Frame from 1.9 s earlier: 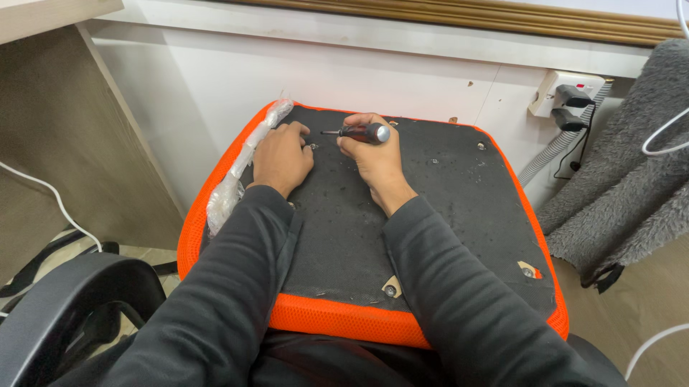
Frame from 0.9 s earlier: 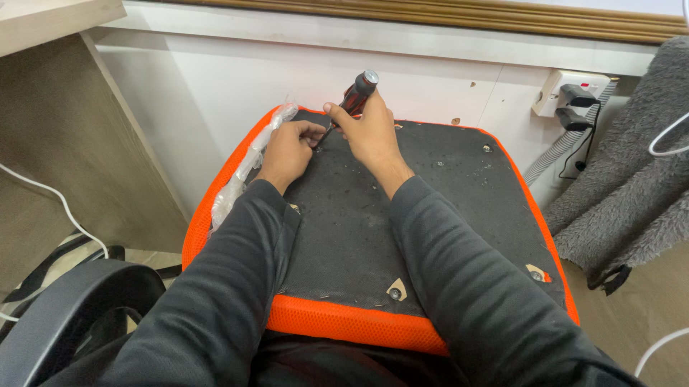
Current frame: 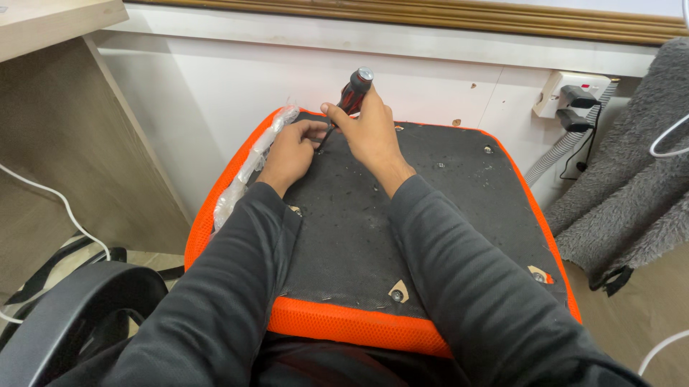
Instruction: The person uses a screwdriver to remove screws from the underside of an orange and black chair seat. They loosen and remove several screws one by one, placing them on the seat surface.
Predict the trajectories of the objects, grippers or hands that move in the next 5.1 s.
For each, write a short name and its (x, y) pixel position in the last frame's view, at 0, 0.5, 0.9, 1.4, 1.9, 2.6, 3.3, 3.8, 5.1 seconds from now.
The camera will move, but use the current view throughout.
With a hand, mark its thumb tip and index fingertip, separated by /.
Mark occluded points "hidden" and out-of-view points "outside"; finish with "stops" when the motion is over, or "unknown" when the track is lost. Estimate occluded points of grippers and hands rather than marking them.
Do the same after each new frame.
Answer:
red and black screwdriver: (344, 106) (342, 102) (330, 96) (333, 95) (329, 93) (326, 91) (328, 87) (321, 88) (332, 90)
left hand: (307, 140)/(325, 125) (320, 144)/(328, 134) (321, 135)/(326, 132) (323, 139)/(323, 134) (323, 137)/(321, 136) (326, 138)/(317, 138) (320, 136)/(321, 134) (323, 137)/(318, 135) (323, 143)/(324, 136)
right hand: (324, 106)/(345, 98) (322, 101)/(346, 93) (314, 87)/(343, 61) (325, 69)/(341, 37) (325, 71)/(336, 34) (316, 68)/(330, 35) (328, 68)/(336, 31) (311, 65)/(323, 31) (334, 66)/(345, 33)

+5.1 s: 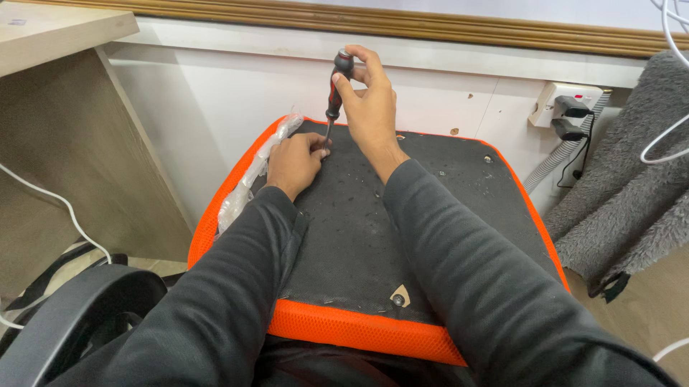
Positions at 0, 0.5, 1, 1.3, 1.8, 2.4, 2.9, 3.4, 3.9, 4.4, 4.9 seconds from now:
red and black screwdriver: (335, 101) (354, 115) (370, 137) stops
left hand: (326, 152)/(326, 145) (324, 161)/(328, 154) (308, 158)/(317, 147) (311, 160)/(317, 148) (311, 160)/(317, 147) (315, 161)/(323, 145) (315, 166)/(320, 133) (324, 170)/(320, 138) (313, 165)/(318, 119) (315, 161)/(317, 114) (318, 166)/(305, 116)
right hand: (338, 78)/(348, 48) (349, 113)/(384, 80) (361, 123)/(372, 121) (361, 123)/(370, 124) (358, 124)/(362, 133) (364, 120)/(369, 128) stops

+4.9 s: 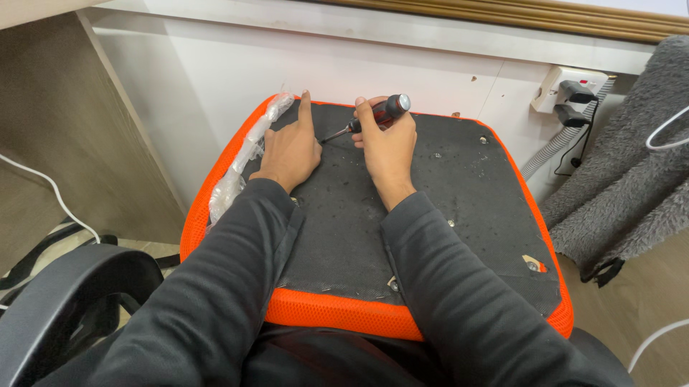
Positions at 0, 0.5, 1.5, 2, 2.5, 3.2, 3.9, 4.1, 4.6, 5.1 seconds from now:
red and black screwdriver: (366, 120) (367, 121) (364, 120) (354, 120) (337, 92) (316, 76) (316, 79) (318, 76) (313, 75) (307, 76)
left hand: (311, 147)/(299, 94) (313, 143)/(317, 90) (306, 142)/(302, 103) (308, 146)/(306, 101) (297, 127)/(314, 110) (311, 128)/(322, 117) (316, 121)/(323, 117) (314, 121)/(320, 118) (313, 121)/(317, 119) (314, 120)/(313, 123)
right hand: (360, 99)/(363, 108) (360, 99)/(364, 108) (358, 99)/(364, 104) (341, 106)/(354, 104) (320, 77)/(343, 79) (299, 56)/(319, 18) (312, 48)/(317, 22) (309, 41)/(320, 21) (296, 37)/(312, 23) (289, 31)/(302, 22)

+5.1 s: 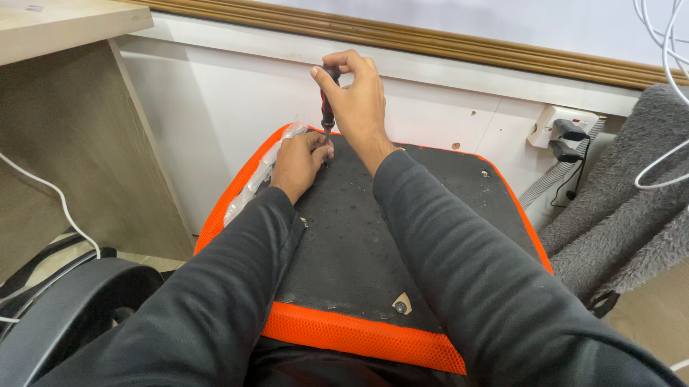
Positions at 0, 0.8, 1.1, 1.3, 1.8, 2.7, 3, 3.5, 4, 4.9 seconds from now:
right hand: (315, 71)/(326, 64) (321, 66)/(321, 56) (313, 65)/(330, 64) (321, 66)/(330, 64) (331, 62)/(337, 59) (334, 77)/(341, 62) (324, 81)/(341, 70) (330, 86)/(351, 69) (330, 87)/(347, 68) (334, 85)/(355, 68)

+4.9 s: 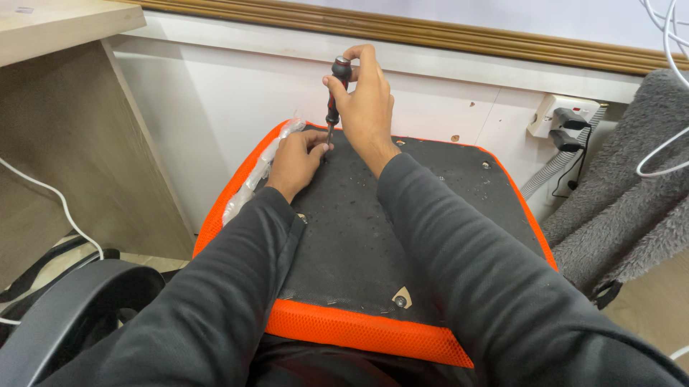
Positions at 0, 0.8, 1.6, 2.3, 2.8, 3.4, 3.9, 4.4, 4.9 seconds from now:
left hand: (325, 145)/(328, 135) (330, 144)/(332, 141) (328, 143)/(327, 145) (331, 144)/(328, 145) (332, 145)/(327, 145) (335, 146)/(322, 151) (334, 147)/(322, 152) (332, 145)/(320, 150) (329, 136)/(331, 142)
right hand: (327, 79)/(348, 61) (335, 82)/(346, 55) (316, 74)/(339, 58) (323, 73)/(343, 58) (328, 73)/(342, 52) (322, 67)/(341, 52) (326, 76)/(338, 54) (311, 68)/(323, 51) (313, 58)/(326, 53)

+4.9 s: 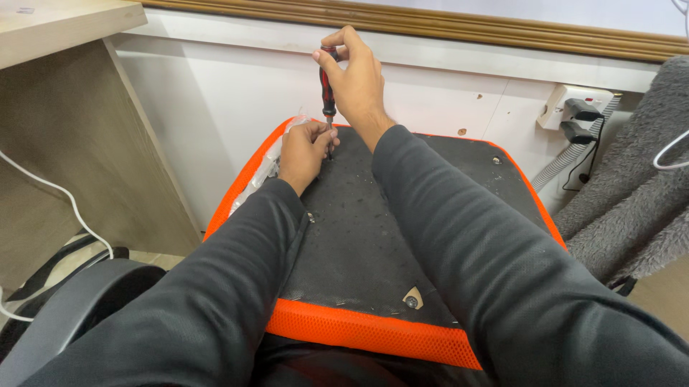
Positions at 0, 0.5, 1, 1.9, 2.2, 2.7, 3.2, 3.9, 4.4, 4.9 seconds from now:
right hand: (316, 54)/(329, 49) (313, 50)/(331, 51) (330, 50)/(344, 51) (326, 75)/(339, 48) (327, 75)/(333, 44) (328, 73)/(338, 46) (320, 75)/(331, 46) (315, 75)/(329, 46) (316, 76)/(322, 43) (301, 76)/(320, 48)

